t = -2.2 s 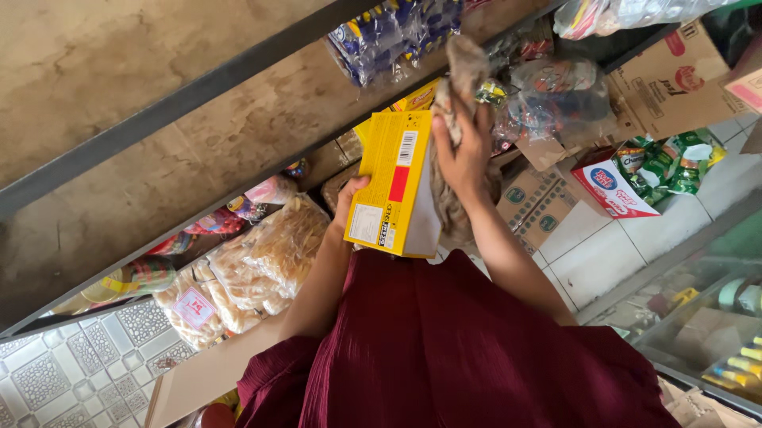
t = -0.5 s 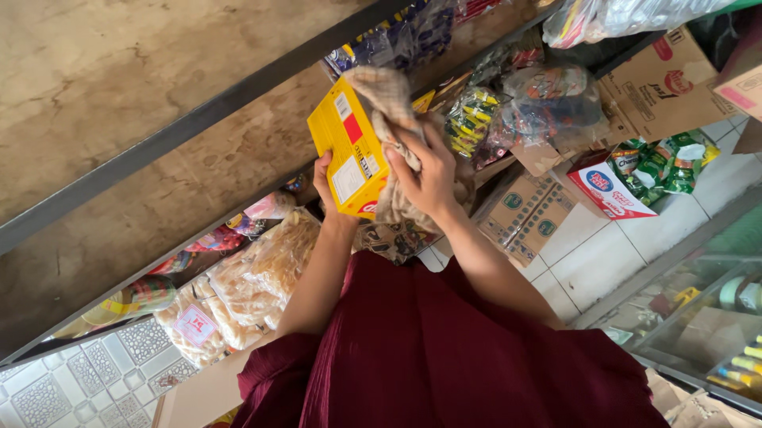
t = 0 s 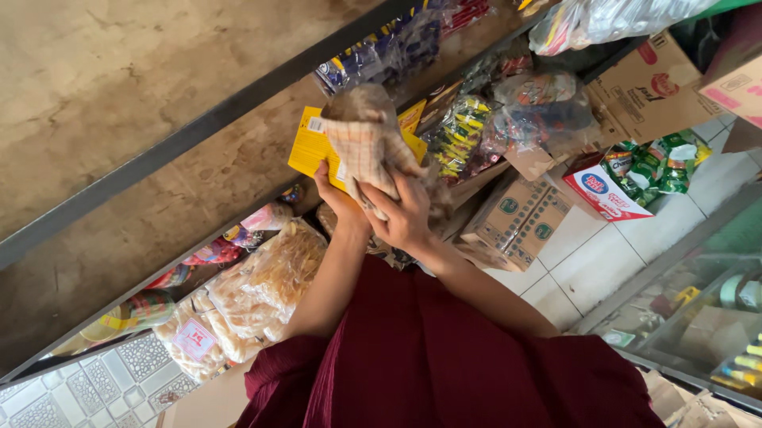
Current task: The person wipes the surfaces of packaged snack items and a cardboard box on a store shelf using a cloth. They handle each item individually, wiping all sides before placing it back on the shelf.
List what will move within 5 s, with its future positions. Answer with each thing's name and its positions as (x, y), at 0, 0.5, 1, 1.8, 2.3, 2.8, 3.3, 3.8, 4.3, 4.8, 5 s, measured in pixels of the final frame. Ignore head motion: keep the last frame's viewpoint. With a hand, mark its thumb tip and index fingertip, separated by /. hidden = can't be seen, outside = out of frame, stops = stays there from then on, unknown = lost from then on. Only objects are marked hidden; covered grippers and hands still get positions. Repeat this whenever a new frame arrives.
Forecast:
yellow Siip snack box: (333, 149) (369, 140) (406, 172) (394, 203) (381, 213) (381, 230) (379, 161) (395, 165) (386, 188) (370, 181) (369, 182)
beige checked cloth: (371, 145) (429, 161) (416, 147) (391, 119) (382, 154) (377, 151) (399, 238) (406, 243) (417, 226) (427, 209) (447, 208)
left hand: (322, 163)/(342, 138) (329, 155)/(355, 135) (362, 171)/(391, 165) (406, 208)/(384, 155) (405, 214)/(374, 166) (397, 197)/(353, 154) (393, 172)/(334, 136) (379, 170)/(359, 156) (372, 174)/(339, 146) (378, 185)/(321, 149) (376, 186)/(318, 150)
right hand: (366, 200)/(367, 180) (437, 172)/(441, 146) (442, 142)/(434, 128) (398, 148)/(394, 126) (397, 159)/(398, 134) (401, 186)/(417, 151) (412, 192)/(411, 170) (432, 173)/(409, 167) (424, 175)/(410, 168) (429, 166)/(436, 160) (437, 168)/(446, 159)

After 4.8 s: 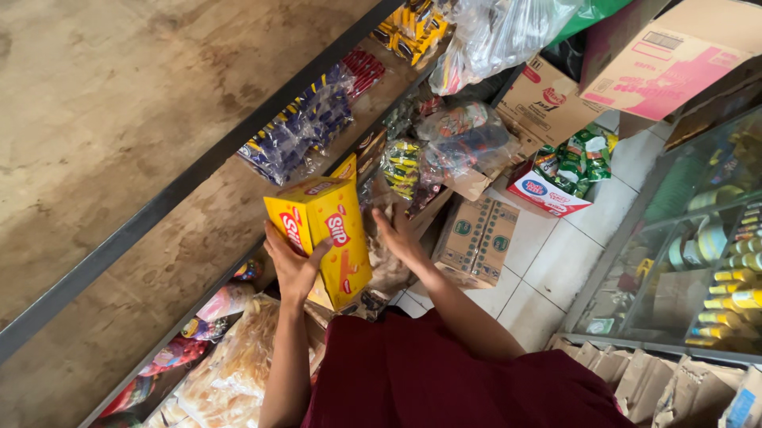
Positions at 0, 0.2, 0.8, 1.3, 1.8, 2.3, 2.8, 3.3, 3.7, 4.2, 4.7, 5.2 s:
yellow Siip snack box: (321, 240) (321, 241) (344, 225) (328, 209) (335, 235) (364, 215) (362, 208) (329, 191) (320, 203) (264, 203) (252, 194) (247, 180)
beige checked cloth: (386, 252) (402, 247) (402, 233) (405, 205) (372, 219) (409, 171) (372, 144) (402, 198) (378, 264) (334, 261) (336, 244) (345, 241)
left hand: (330, 242)/(267, 222) (329, 243)/(265, 223) (351, 249)/(289, 207) (354, 243)/(280, 200) (366, 249)/(318, 205) (375, 250)/(307, 209) (381, 246)/(294, 198) (314, 217)/(286, 196) (314, 219)/(267, 215) (270, 222)/(238, 220) (268, 222)/(223, 213) (243, 197)/(235, 174)
right hand: (376, 212)/(382, 204) (382, 212)/(389, 202) (393, 200)/(390, 194) (406, 186)/(411, 155) (347, 221)/(344, 202) (414, 151)/(410, 167) (387, 164)/(375, 165) (397, 160)/(387, 160) (381, 187)/(364, 196) (318, 205)/(314, 212) (320, 205)/(330, 189) (322, 207)/(330, 185)

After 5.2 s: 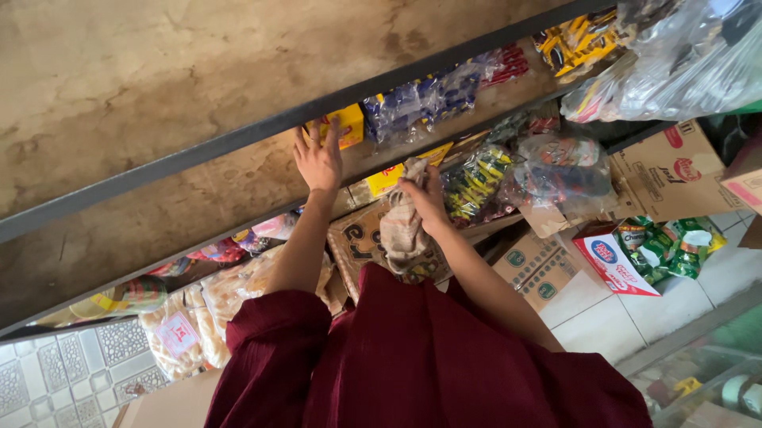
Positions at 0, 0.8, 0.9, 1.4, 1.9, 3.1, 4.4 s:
yellow Siip snack box: (343, 124) hidden hidden hidden hidden (313, 101) (313, 101)
beige checked cloth: (404, 220) (391, 206) (392, 203) (393, 199) (394, 218) (391, 211) (380, 187)
left hand: (331, 138)/(334, 114) (340, 134)/(330, 113) (339, 128)/(334, 115) (346, 119)/(338, 97) (352, 166)/(333, 144) (353, 155)/(333, 116) (298, 86)/(271, 58)
right hand: (398, 178)/(413, 162) (376, 172)/(399, 149) (374, 170)/(397, 146) (373, 167)/(396, 141) (379, 176)/(402, 153) (360, 160)/(397, 115) (345, 167)/(352, 110)

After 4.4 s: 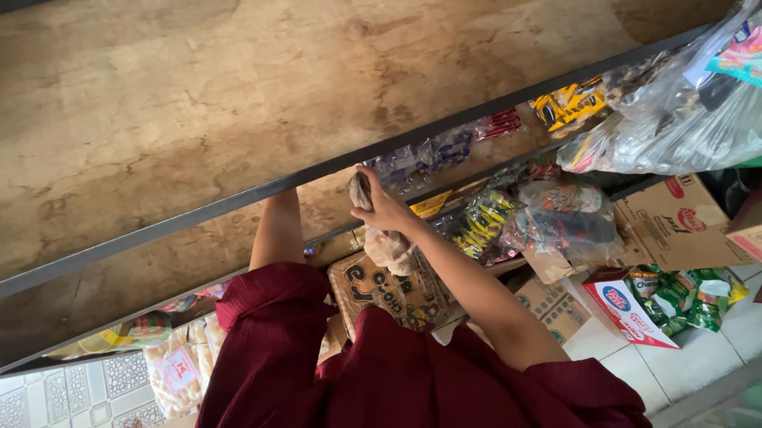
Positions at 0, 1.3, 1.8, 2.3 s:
beige checked cloth: (381, 232) (419, 244) (413, 231) (384, 255)
left hand: (308, 136)/(284, 111) (398, 216)/(391, 200) (371, 163)/(363, 127) unknown
right hand: (348, 212)/(356, 159) (385, 212)/(382, 159) (410, 175)/(447, 103) (379, 190)/(416, 115)

